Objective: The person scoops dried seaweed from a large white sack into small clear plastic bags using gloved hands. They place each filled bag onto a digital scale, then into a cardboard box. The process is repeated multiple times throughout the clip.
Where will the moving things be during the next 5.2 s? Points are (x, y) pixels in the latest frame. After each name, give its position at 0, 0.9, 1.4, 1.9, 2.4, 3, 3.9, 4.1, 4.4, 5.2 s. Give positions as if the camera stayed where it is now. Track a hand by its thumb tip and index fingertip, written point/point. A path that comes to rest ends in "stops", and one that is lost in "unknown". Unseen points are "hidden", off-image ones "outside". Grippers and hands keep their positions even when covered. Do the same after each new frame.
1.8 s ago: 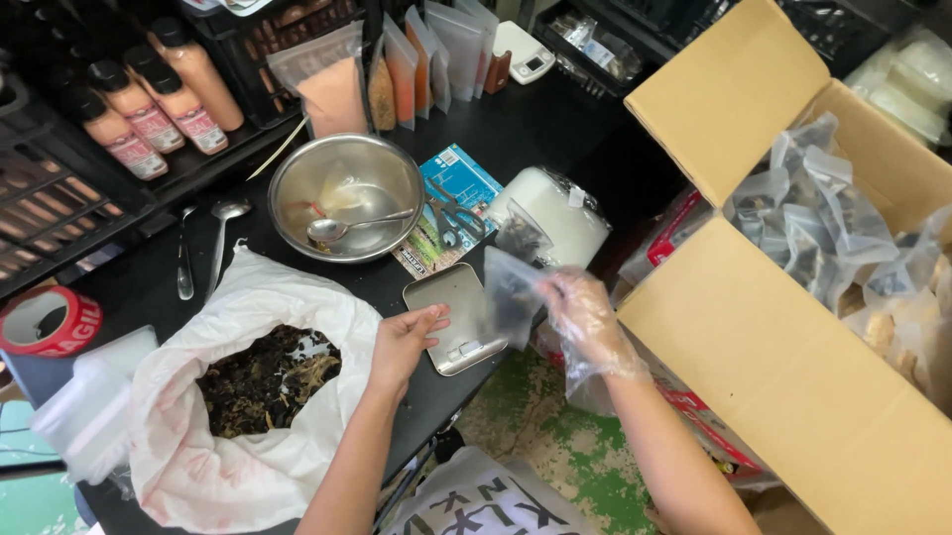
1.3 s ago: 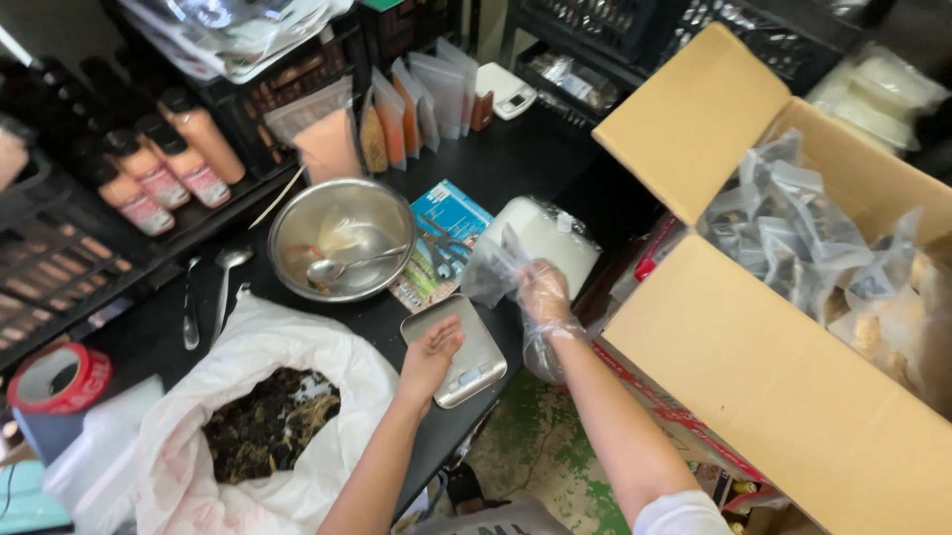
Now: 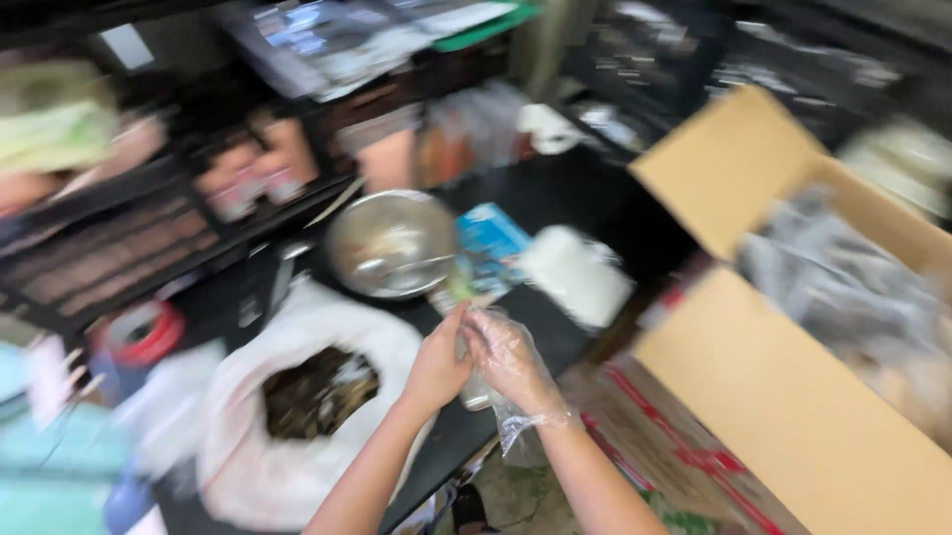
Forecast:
small frosted zip pouch: hidden (141, 429) (141, 428) (166, 401) (212, 402) (222, 392) (260, 395) (220, 397) (214, 392) (212, 404)
left hand: (470, 348)/(469, 300) (160, 477)/(151, 462) (138, 460)/(138, 459) (197, 444)/(193, 438) (238, 430)/(245, 427) (223, 425)/(228, 420) (180, 435)/(182, 427) (155, 419)/(154, 418) (165, 422)/(130, 411) (150, 425)/(143, 422)
right hand: (462, 327)/(457, 320) (217, 505)/(218, 499) (168, 502)/(160, 496) (156, 459)/(168, 464) (240, 421)/(257, 419) (233, 415)/(235, 388) (295, 396)/(296, 400) (255, 403)/(234, 394) (223, 430)/(214, 409) (207, 435)/(212, 373)

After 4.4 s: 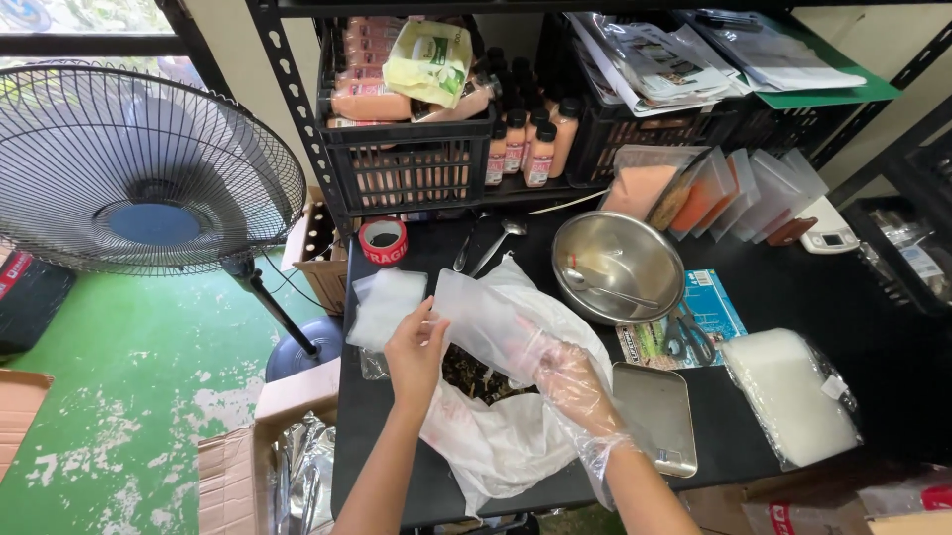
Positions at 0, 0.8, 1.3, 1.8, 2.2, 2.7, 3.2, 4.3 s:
small frosted zip pouch: (488, 324) (487, 334) (489, 337) (472, 353) (419, 329) (422, 375) (469, 355) outside
left hand: (444, 323)/(429, 300) (446, 322)/(446, 318) (439, 315)/(444, 332) (504, 398)/(529, 327) (445, 345)/(401, 289) (438, 356)/(396, 326) (503, 371)/(460, 347) outside/(228, 513)
right hand: (509, 366)/(506, 344) (498, 362)/(511, 314) (523, 361)/(522, 338) (502, 363)/(500, 345) (501, 365)/(498, 334) (489, 351)/(486, 340) (490, 336)/(489, 308) (265, 534)/outside

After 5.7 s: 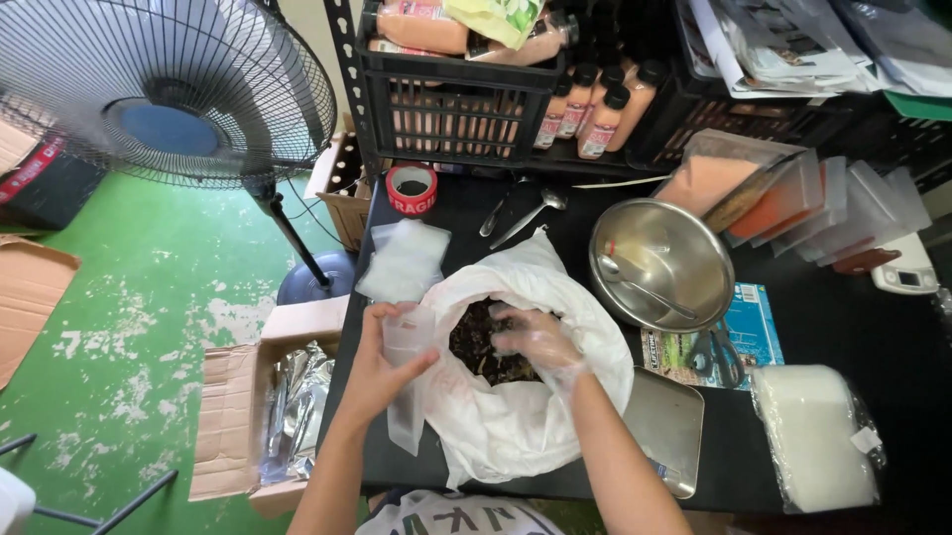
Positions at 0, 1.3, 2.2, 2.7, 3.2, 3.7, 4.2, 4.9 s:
small frosted zip pouch: (406, 372) (390, 449) (419, 416) (440, 404) (433, 399) (410, 411) (450, 397) (452, 453)
left hand: (438, 355)/(399, 318) (425, 438)/(388, 402) (453, 415)/(423, 376) (476, 415)/(442, 364) (469, 406)/(430, 358) (443, 413)/(401, 370) (478, 411)/(440, 362) (468, 418)/(463, 348)
right hand: (485, 344)/(490, 317) (484, 352)/(474, 314) (515, 329)/(513, 314) (464, 373)/(454, 337) (496, 338)/(490, 323) (495, 354)/(477, 334) (454, 346)/(469, 305) (453, 391)/(443, 381)

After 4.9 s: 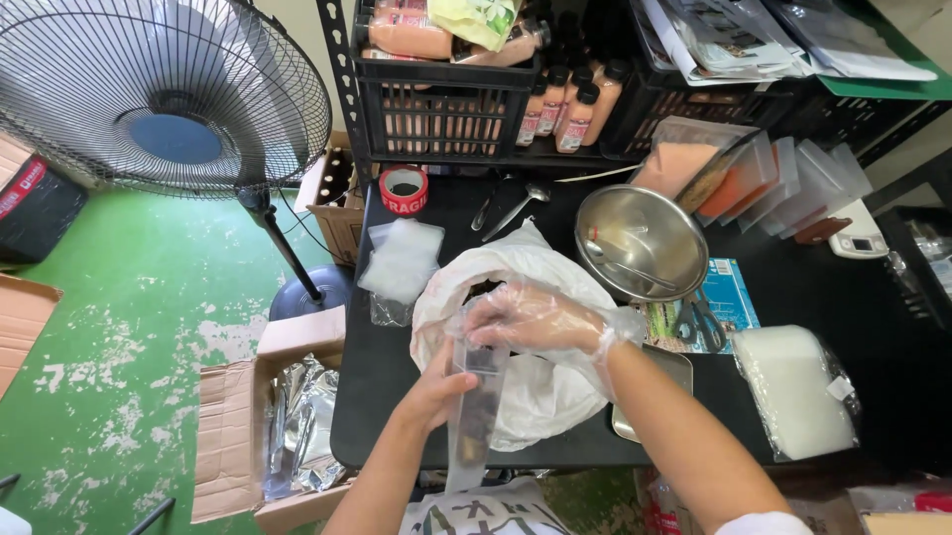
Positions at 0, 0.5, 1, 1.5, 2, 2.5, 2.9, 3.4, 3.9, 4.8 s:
small frosted zip pouch: (474, 409) (486, 463) (498, 476) (504, 466) (504, 467) (470, 433) (424, 388) (413, 388) (414, 394) (421, 408)
left hand: (485, 380)/(473, 321) (476, 407)/(520, 386) (498, 420)/(520, 373) (519, 467)/(514, 452) (522, 470)/(510, 454) (484, 436)/(482, 423) (438, 377)/(430, 378) (427, 377)/(422, 379) (426, 383)/(418, 387) (430, 397)/(422, 397)
right hand: (474, 344)/(463, 339) (485, 403)/(491, 396) (522, 416)/(513, 423) (555, 401)/(499, 423) (507, 397)/(515, 403) (491, 356)/(492, 356) (480, 332)/(471, 292) (472, 337)/(465, 305) (472, 340)/(454, 315) (493, 322)/(482, 310)

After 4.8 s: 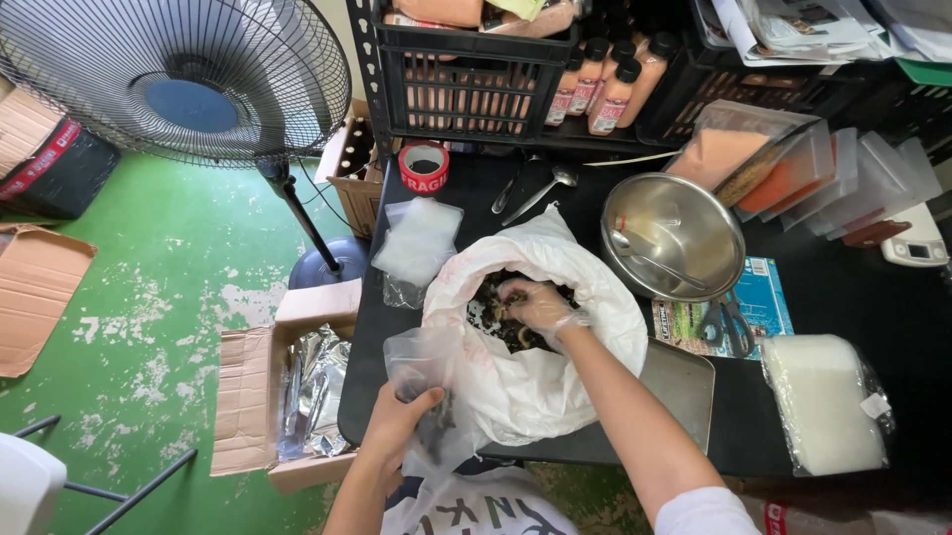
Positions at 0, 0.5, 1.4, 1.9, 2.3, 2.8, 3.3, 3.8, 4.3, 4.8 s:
small frosted zip pouch: (431, 398) (453, 393) (485, 361) (496, 337) (508, 318) (519, 319) (530, 335) (542, 353) (562, 379) (587, 407)
left hand: (441, 389)/(433, 387) (471, 386)/(461, 370) (498, 381)/(477, 352) (512, 369)/(490, 326) (538, 345)/(501, 281) (544, 348)/(508, 286) (546, 365)/(531, 319) (555, 383)/(545, 334) (584, 405)/(575, 374) (608, 433)/(596, 398)
right hand: (512, 313)/(501, 300) (528, 312)/(523, 294) (524, 330)/(505, 314) (540, 316)/(517, 304) (523, 283)/(502, 268) (526, 276)/(518, 269) (535, 321)/(533, 298) (567, 337)/(554, 323) (596, 348)/(582, 337) (615, 360)/(608, 350)

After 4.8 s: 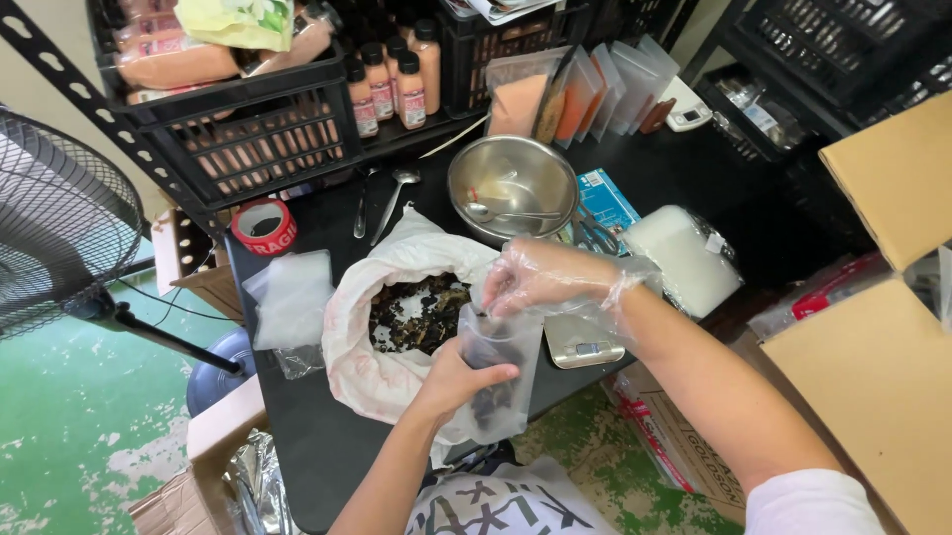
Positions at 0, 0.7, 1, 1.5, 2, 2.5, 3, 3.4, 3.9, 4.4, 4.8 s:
small frosted zip pouch: (498, 372) (527, 428) (547, 435) (566, 441) (575, 443) (588, 444) (602, 437) (603, 326) (607, 297) (614, 294) (591, 301)
left hand: (526, 382)/(508, 358) (549, 417)/(542, 393) (564, 430)/(554, 405) (583, 436)/(576, 396) (591, 444)/(590, 414) (609, 441)/(603, 419) (617, 437)/(612, 424) (597, 320)/(588, 299) (571, 313)/(555, 291) (574, 315)/(561, 294) (572, 319)/(560, 298)
right hand: (496, 320)/(488, 315) (551, 383)/(554, 380) (571, 389)/(577, 395) (591, 407)/(599, 407) (612, 409)/(608, 412) (628, 408)/(622, 420) (616, 403)/(637, 415) (612, 318)/(630, 322) (614, 290)/(622, 293) (634, 277)/(634, 284) (602, 301)/(605, 297)

